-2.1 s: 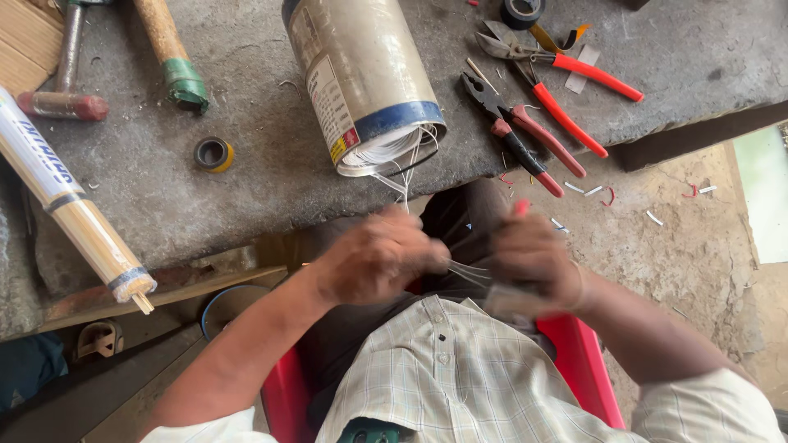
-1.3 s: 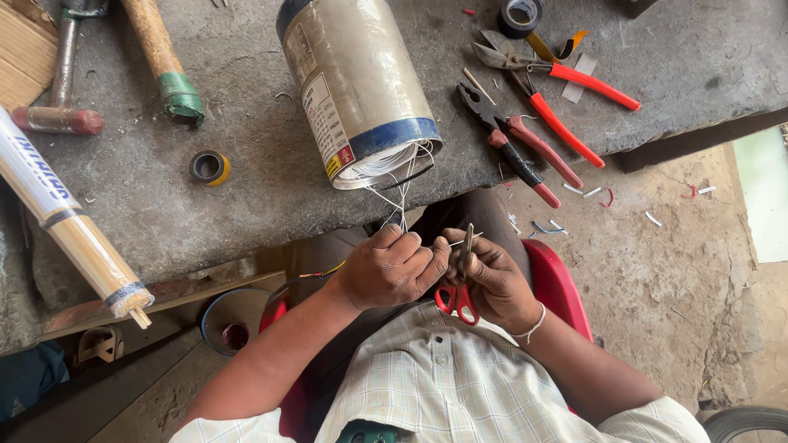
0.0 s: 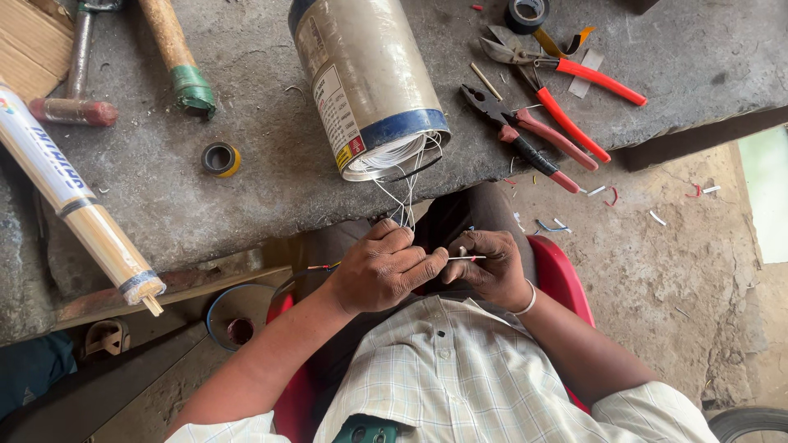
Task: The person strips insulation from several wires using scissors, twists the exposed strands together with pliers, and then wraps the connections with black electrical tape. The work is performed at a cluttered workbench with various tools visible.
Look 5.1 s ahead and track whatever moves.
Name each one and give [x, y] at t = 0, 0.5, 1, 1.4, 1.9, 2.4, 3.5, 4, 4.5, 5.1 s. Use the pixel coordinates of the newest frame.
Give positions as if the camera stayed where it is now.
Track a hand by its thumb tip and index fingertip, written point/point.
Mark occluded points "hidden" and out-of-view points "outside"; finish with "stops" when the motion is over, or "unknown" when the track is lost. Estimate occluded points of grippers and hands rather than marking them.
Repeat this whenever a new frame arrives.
red-handled scissors: [465, 255] [476, 251] [548, 252] [494, 254] [468, 255] [487, 287] [465, 274] [507, 285] [459, 274] [478, 286]
left hand: [432, 264]/[443, 251] [439, 274]/[455, 267] [419, 244]/[424, 250] [435, 266]/[442, 263] [435, 280]/[440, 268] [436, 268]/[455, 270] [441, 264]/[454, 248] [438, 274]/[448, 267] [435, 270]/[445, 260] [445, 274]/[452, 270]
right hand: [445, 276]/[452, 263] [451, 289]/[455, 268] [485, 313]/[513, 294] [461, 262]/[469, 245] [437, 293]/[455, 264] [501, 277]/[503, 265] [478, 261]/[467, 248] [509, 248]/[497, 234] [453, 279]/[460, 255] [481, 274]/[487, 262]

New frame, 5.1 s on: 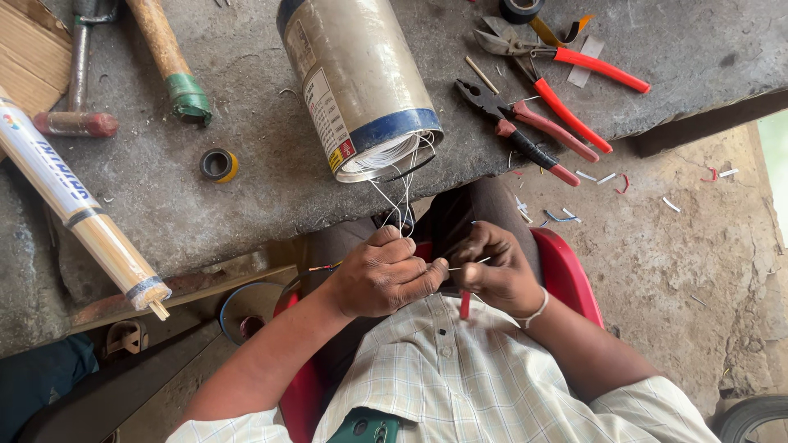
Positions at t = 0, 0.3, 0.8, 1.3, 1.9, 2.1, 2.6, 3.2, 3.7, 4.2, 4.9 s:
red-handled scissors: [468, 283] [530, 266] [453, 278] [452, 270] [517, 290] [530, 319] [526, 332] stops
white lead wires: [404, 212] [402, 211] [399, 213] [400, 211] [397, 214] [399, 219] [410, 234] [410, 234] [412, 249] [421, 294] [431, 318]
blue three-core cable: [318, 268] [319, 269] [309, 284] [310, 279] [309, 279] [311, 284] [292, 310] [351, 314] [275, 388] [274, 403] [284, 366]
left hand: [434, 272]/[441, 268] [423, 266]/[429, 258] [431, 267]/[426, 263] [433, 273]/[431, 265] [425, 278]/[421, 269] [426, 283]/[423, 271] [244, 301]/[232, 291] [344, 322]/[341, 307] [373, 327]/[355, 331] [379, 315]/[378, 301] [368, 256]/[361, 222]
right hand: [471, 271]/[477, 258] [531, 244]/[529, 232] [464, 274]/[445, 238] [461, 265]/[451, 251] [497, 255]/[493, 228] [499, 277]/[498, 262] [521, 278]/[515, 255] [365, 357]/[339, 331] [426, 304]/[418, 275] [461, 263]/[444, 234] [482, 311]/[480, 295]

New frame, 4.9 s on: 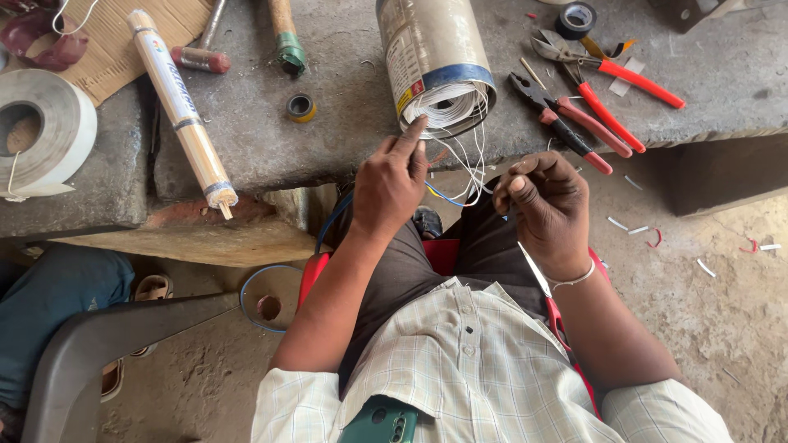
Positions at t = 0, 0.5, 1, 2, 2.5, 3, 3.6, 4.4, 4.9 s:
white lead wires: [474, 176] [479, 161] [451, 150] [456, 152] [461, 153] [456, 148] [458, 155] stops
left hand: [423, 145]/[424, 113] [418, 163]/[421, 157] [429, 171]/[429, 168] [444, 180]/[441, 176] [437, 181]/[435, 179] [436, 189]/[435, 187] [438, 192]/[436, 189] [439, 190]/[439, 188] [432, 185]/[432, 184]
right hand: [517, 182]/[517, 174] [494, 159]/[490, 146] [454, 166]/[450, 156] [452, 179]/[452, 183] [450, 189]/[441, 169] [451, 195]/[443, 180] [449, 193]/[456, 181] [456, 198]/[447, 187] [452, 197]/[446, 184]

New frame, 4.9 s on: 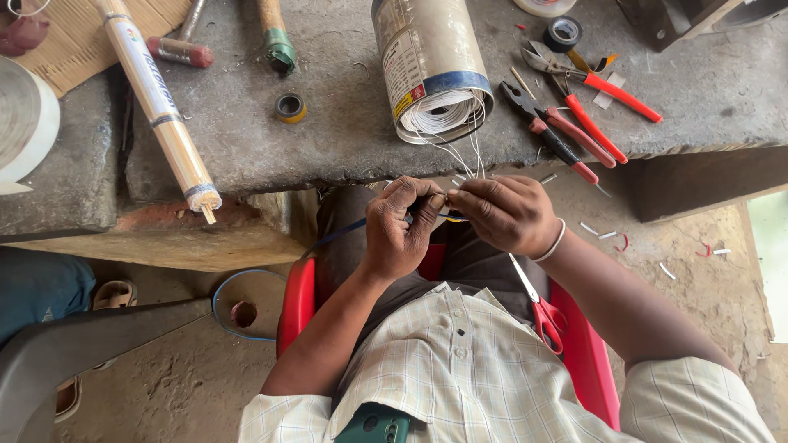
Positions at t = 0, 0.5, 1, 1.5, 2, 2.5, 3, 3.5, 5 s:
blue three-core cable: [345, 229] [347, 225] [347, 221] [341, 225] [345, 228] [340, 227] [347, 221] [348, 225] [368, 221]
left hand: [439, 196]/[438, 194] [443, 199]/[440, 198] [441, 203]/[442, 198] [441, 203]/[438, 199] [440, 201]/[440, 198] [434, 194]/[432, 192] [443, 208]/[440, 202] [444, 203]/[441, 199] [463, 195]/[462, 193]
right hand: [457, 208]/[452, 194] [456, 204]/[457, 175] [451, 209]/[440, 208] [450, 198]/[453, 192] [454, 204]/[445, 187] [457, 206]/[450, 178] [454, 200]/[455, 190] [451, 213]/[447, 205] [430, 253]/[424, 222]

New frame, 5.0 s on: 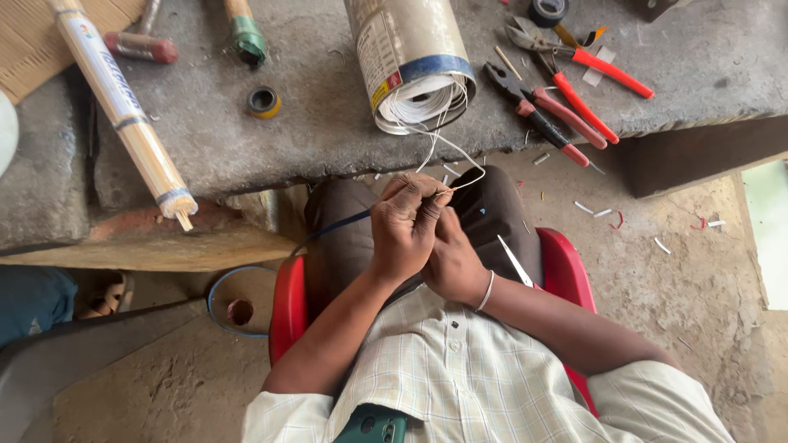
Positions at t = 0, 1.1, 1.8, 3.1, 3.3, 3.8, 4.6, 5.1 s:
pink and black combination pliers: [531, 105] [531, 105] [515, 218] [479, 231] [496, 217] [496, 242] [464, 230] [495, 218]
white lead wires: [453, 162] [449, 163] [449, 157] [454, 158] [451, 150] [445, 144] [453, 157] [453, 158]
blue three-core cable: [345, 221] [340, 210] [343, 198] [350, 178] [342, 171] [339, 183] [342, 198] [341, 198]
left hand: [444, 189]/[443, 187] [426, 200]/[427, 186] [436, 188]/[441, 193] [441, 187]/[426, 187] [441, 188]/[426, 186] [434, 184]/[432, 172] [427, 174]/[426, 181] [432, 196]/[436, 188]
right hand: [416, 248]/[407, 217] [517, 162]/[551, 105] [509, 242]/[507, 253] [473, 260]/[475, 226] [499, 250]/[498, 230] [503, 276]/[498, 259] [458, 265]/[456, 240] [501, 250]/[504, 225]

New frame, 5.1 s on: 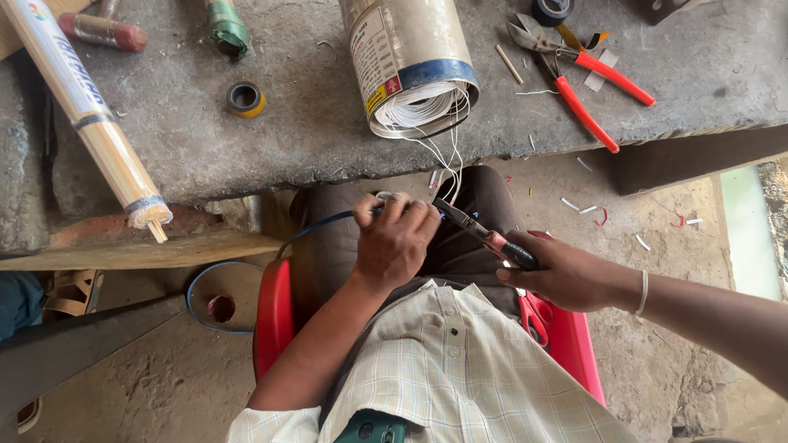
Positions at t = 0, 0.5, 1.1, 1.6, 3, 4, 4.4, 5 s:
pink and black combination pliers: [492, 240] [465, 246] [446, 236] [487, 247] [492, 241] [484, 247] stops
blue three-core cable: [331, 219] [328, 216] [324, 224] [329, 218] [323, 222] [316, 232] [312, 240] [316, 228]
left hand: [429, 218]/[433, 210] [419, 191]/[421, 197] [410, 192]/[420, 203] [427, 219]/[433, 210] [425, 214]/[428, 206] [426, 212]/[418, 211] [420, 213]/[431, 214] [428, 209]/[427, 201]
right hand: [498, 275]/[500, 245] [461, 279]/[459, 247] [438, 263]/[442, 217] [490, 286]/[489, 253] [498, 283]/[495, 253] [486, 281]/[488, 236] [485, 278]/[490, 230] [485, 281]/[482, 245]

